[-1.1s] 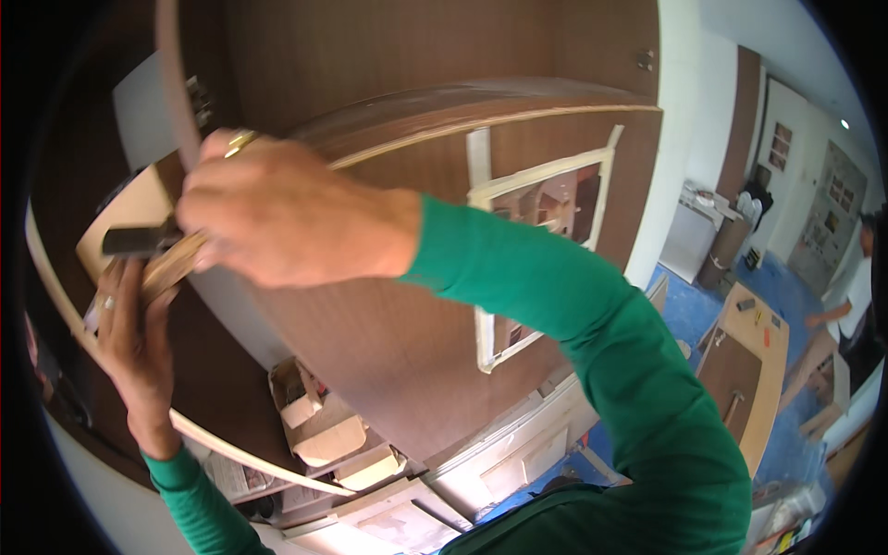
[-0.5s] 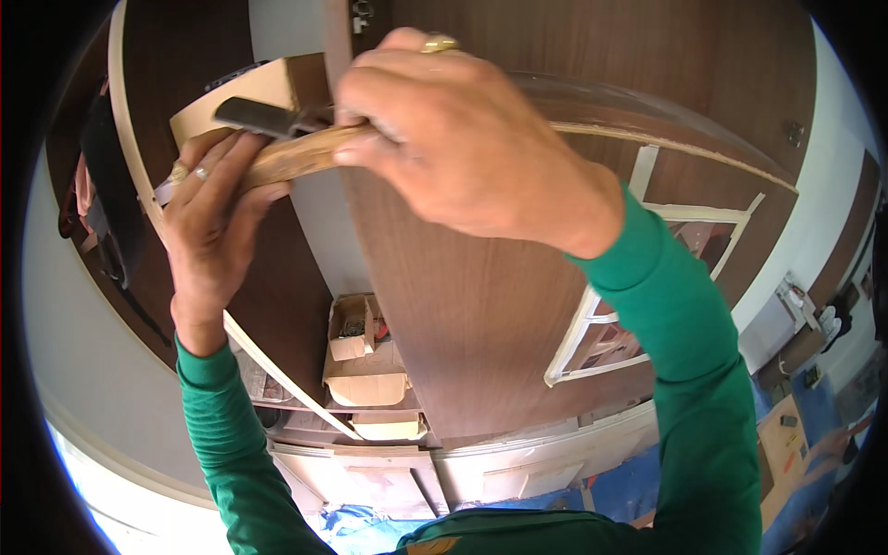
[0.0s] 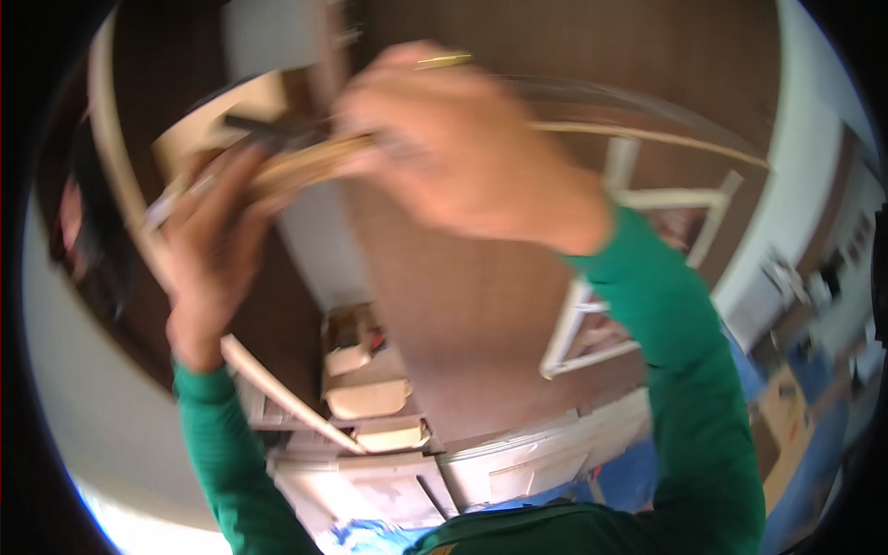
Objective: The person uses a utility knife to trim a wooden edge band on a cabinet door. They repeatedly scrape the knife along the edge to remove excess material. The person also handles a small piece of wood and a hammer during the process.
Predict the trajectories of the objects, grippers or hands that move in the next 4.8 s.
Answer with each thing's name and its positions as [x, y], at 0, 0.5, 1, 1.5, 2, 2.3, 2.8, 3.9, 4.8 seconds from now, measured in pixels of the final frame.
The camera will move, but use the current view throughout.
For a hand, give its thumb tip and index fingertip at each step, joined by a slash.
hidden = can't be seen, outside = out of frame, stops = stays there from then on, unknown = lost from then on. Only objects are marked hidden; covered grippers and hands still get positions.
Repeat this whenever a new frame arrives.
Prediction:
small wooden hand plane with metal blade: [289, 164] [470, 137] [747, 162] [712, 384] [685, 434] [675, 427] [707, 392] [738, 395] [736, 421]
left hand: [263, 201]/[251, 150] [387, 160]/[378, 102] [717, 162]/[732, 140] [709, 359]/[701, 361] [677, 433]/[668, 427] [670, 443]/[663, 429] [707, 398]/[700, 400] [737, 399]/[732, 400] [742, 420]/[734, 424]
right hand: [365, 166]/[368, 134] [565, 157]/[568, 143] [761, 171]/[759, 160] [729, 382]/[722, 380] [703, 432]/[692, 429] [696, 426]/[680, 423] [718, 395]/[705, 396] [743, 400]/[736, 401] [733, 437]/[736, 429]

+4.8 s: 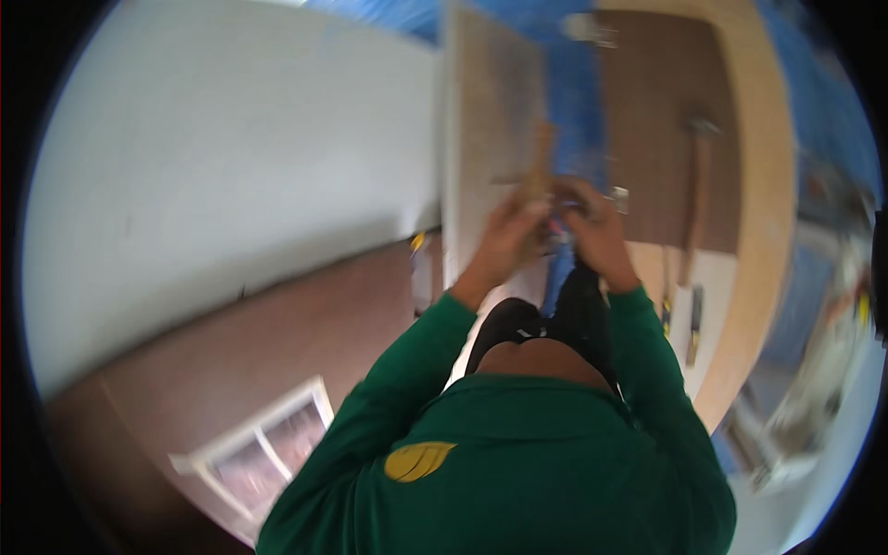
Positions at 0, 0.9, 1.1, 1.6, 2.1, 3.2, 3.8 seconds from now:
small wooden hand plane with metal blade: [538, 187] [453, 359] [456, 387] [504, 392] [527, 361] stops
left hand: [536, 201]/[544, 190] [454, 366]/[458, 356] [453, 400]/[461, 379] [497, 400]/[512, 387] [523, 366]/[527, 352] [524, 363]/[528, 351] [520, 362]/[520, 349]
right hand: [565, 208]/[563, 179] [448, 354]/[457, 357] [449, 385]/[458, 383] [497, 394]/[506, 385] [522, 371]/[529, 357] [518, 373]/[524, 355] [389, 281]/[398, 259]

